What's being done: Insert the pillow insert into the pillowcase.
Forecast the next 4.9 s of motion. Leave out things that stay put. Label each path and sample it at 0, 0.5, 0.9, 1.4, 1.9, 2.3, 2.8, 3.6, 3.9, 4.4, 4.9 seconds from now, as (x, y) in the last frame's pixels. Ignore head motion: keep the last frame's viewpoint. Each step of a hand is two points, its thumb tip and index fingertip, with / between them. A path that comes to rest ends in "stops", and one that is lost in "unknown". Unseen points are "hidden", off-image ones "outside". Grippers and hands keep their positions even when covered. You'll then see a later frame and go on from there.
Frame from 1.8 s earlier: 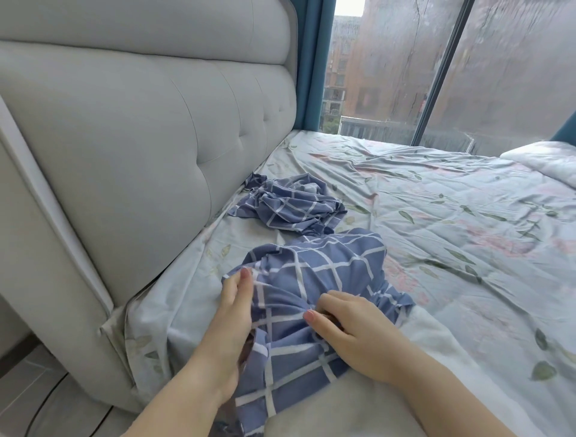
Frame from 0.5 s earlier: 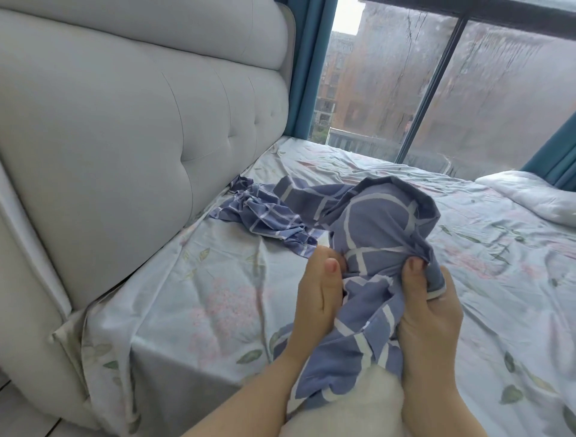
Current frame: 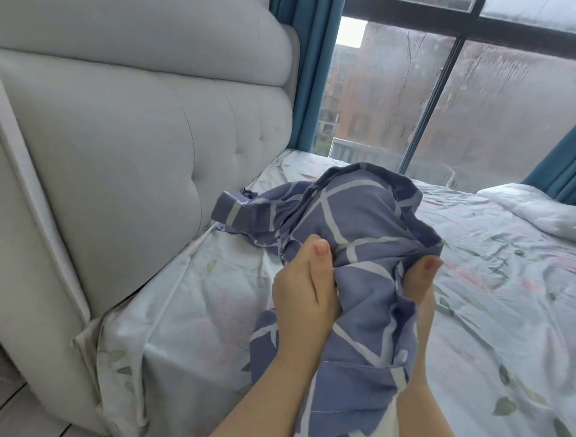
blue checked pillowcase: (360, 266) outside (350, 313) (333, 341) (313, 372) (316, 430) (333, 426) (311, 334) (303, 349) (300, 347) (306, 345)
white pillow insert: (387, 423) (471, 331) outside outside outside outside outside (353, 411) (364, 419) (340, 430) (339, 427)

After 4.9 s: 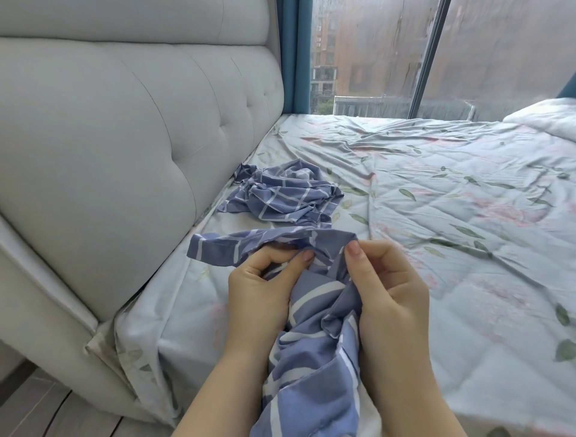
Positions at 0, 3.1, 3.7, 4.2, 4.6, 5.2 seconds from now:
blue checked pillowcase: (317, 324) (345, 209) (297, 285) (281, 294) (283, 298) (292, 287)
white pillow insert: (369, 416) (331, 366) (301, 376) (290, 390) (282, 397) (292, 406)
left hand: (308, 255)/(307, 258) (244, 228)/(292, 243) (269, 263)/(269, 266) (254, 261)/(244, 293) (238, 275)/(239, 306) (253, 265)/(252, 283)
right hand: (349, 247)/(340, 261) (327, 190)/(336, 226) (290, 261)/(284, 262) (277, 271)/(291, 298) (282, 262)/(287, 298) (266, 300)/(307, 317)

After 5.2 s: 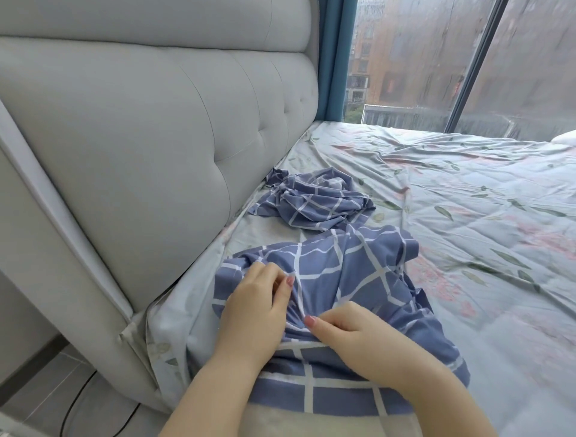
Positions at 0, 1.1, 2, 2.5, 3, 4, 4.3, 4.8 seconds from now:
blue checked pillowcase: (328, 302) (320, 321) (327, 325) (329, 306) (323, 177) (306, 319) (322, 310) (309, 329)
white pillow insert: (324, 426) (332, 427) (393, 435) outside outside (499, 329) (530, 332) (513, 333)
left hand: (290, 274)/(287, 292) (296, 283)/(284, 278) (329, 256)/(307, 273) (306, 156)/(288, 192) (203, 62)/(223, 125) (248, 257)/(246, 285) (241, 252)/(248, 285) (247, 250)/(229, 271)
right hand: (302, 312)/(344, 335) (346, 277)/(337, 289) (391, 259)/(357, 257) (443, 323)/(415, 305) outside (374, 267)/(374, 295) (423, 270)/(421, 291) (390, 316)/(371, 340)

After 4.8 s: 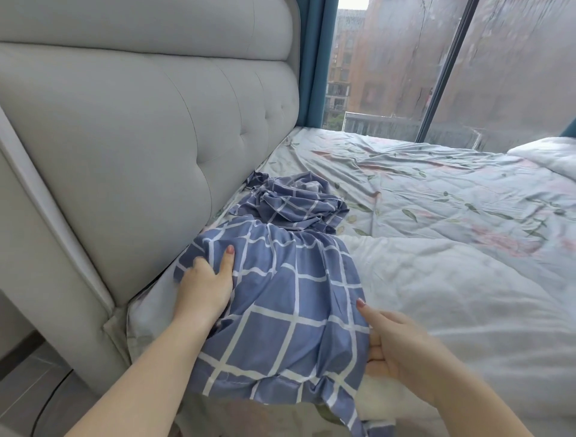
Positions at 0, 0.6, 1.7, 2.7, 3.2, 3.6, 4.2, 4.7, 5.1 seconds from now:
blue checked pillowcase: (284, 315) (284, 317) (285, 309) (294, 315) (300, 310) (312, 305) (309, 328) (306, 335) (302, 334)
white pillow insert: (450, 311) (457, 326) (454, 328) (462, 331) (476, 331) (496, 330) (490, 330) (487, 327) (468, 319)
left hand: (227, 245)/(210, 266) (263, 269)/(249, 256) (262, 287)/(254, 294) (279, 273)/(240, 280) (265, 268)/(252, 284) (264, 261)/(249, 277) (289, 270)/(244, 274) (285, 279)/(250, 286) (252, 262)/(253, 269)
right hand: (353, 301)/(337, 323) (339, 306)/(326, 351) (350, 328)/(340, 375) (369, 310)/(360, 336) (384, 306)/(383, 339) (410, 292)/(421, 326) (369, 281)/(369, 275) (381, 275)/(387, 275) (369, 264)/(355, 258)

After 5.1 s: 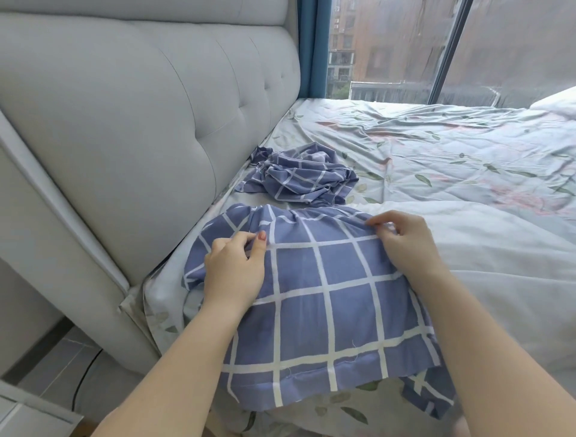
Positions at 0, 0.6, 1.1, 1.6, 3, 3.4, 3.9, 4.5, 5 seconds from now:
blue checked pillowcase: (315, 302) (302, 298) (311, 297) (303, 297) (310, 303) (308, 302) (312, 291) (321, 288) (315, 292)
white pillow insert: (491, 275) (472, 273) (472, 273) (472, 273) (472, 273) (472, 273) (477, 253) (484, 254) (461, 245)
left hand: (259, 233)/(261, 241) (249, 235)/(246, 239) (320, 248)/(322, 251) (267, 225)/(254, 215) (268, 220)/(248, 226) (272, 219)/(258, 231) (272, 223)/(277, 214) (238, 203)/(222, 240) (239, 194)/(242, 209)
right hand: (381, 229)/(366, 224) (330, 231)/(331, 227) (320, 211)/(332, 250) (313, 232)/(315, 249) (310, 242)/(318, 262) (336, 216)/(331, 233) (334, 184)/(365, 202) (402, 180)/(404, 190) (362, 186)/(369, 180)

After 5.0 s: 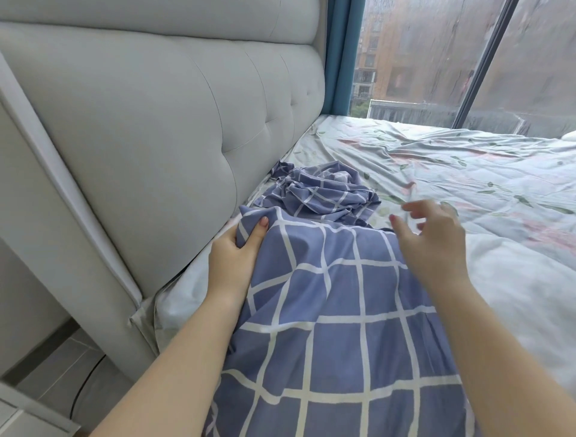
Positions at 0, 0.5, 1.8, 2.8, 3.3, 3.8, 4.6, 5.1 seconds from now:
blue checked pillowcase: (337, 329) (328, 334) (337, 341) (334, 336) (335, 335) (340, 342) (336, 316) (365, 301)
white pillow insert: (522, 306) (517, 314) (515, 315) (515, 315) (515, 315) (515, 315) (540, 330) (571, 332)
left hand: (264, 215)/(265, 231) (264, 218)/(249, 236) (323, 253)/(325, 258) (247, 234)/(256, 237) (280, 229)/(270, 236) (293, 249)/(260, 256) unknown
right hand: (393, 216)/(400, 209) (391, 242)/(415, 246) (349, 221)/(336, 223) (336, 236)/(314, 258) (319, 261)/(312, 264) (316, 273)/(309, 275) (418, 198)/(368, 217) (400, 234)/(407, 253)

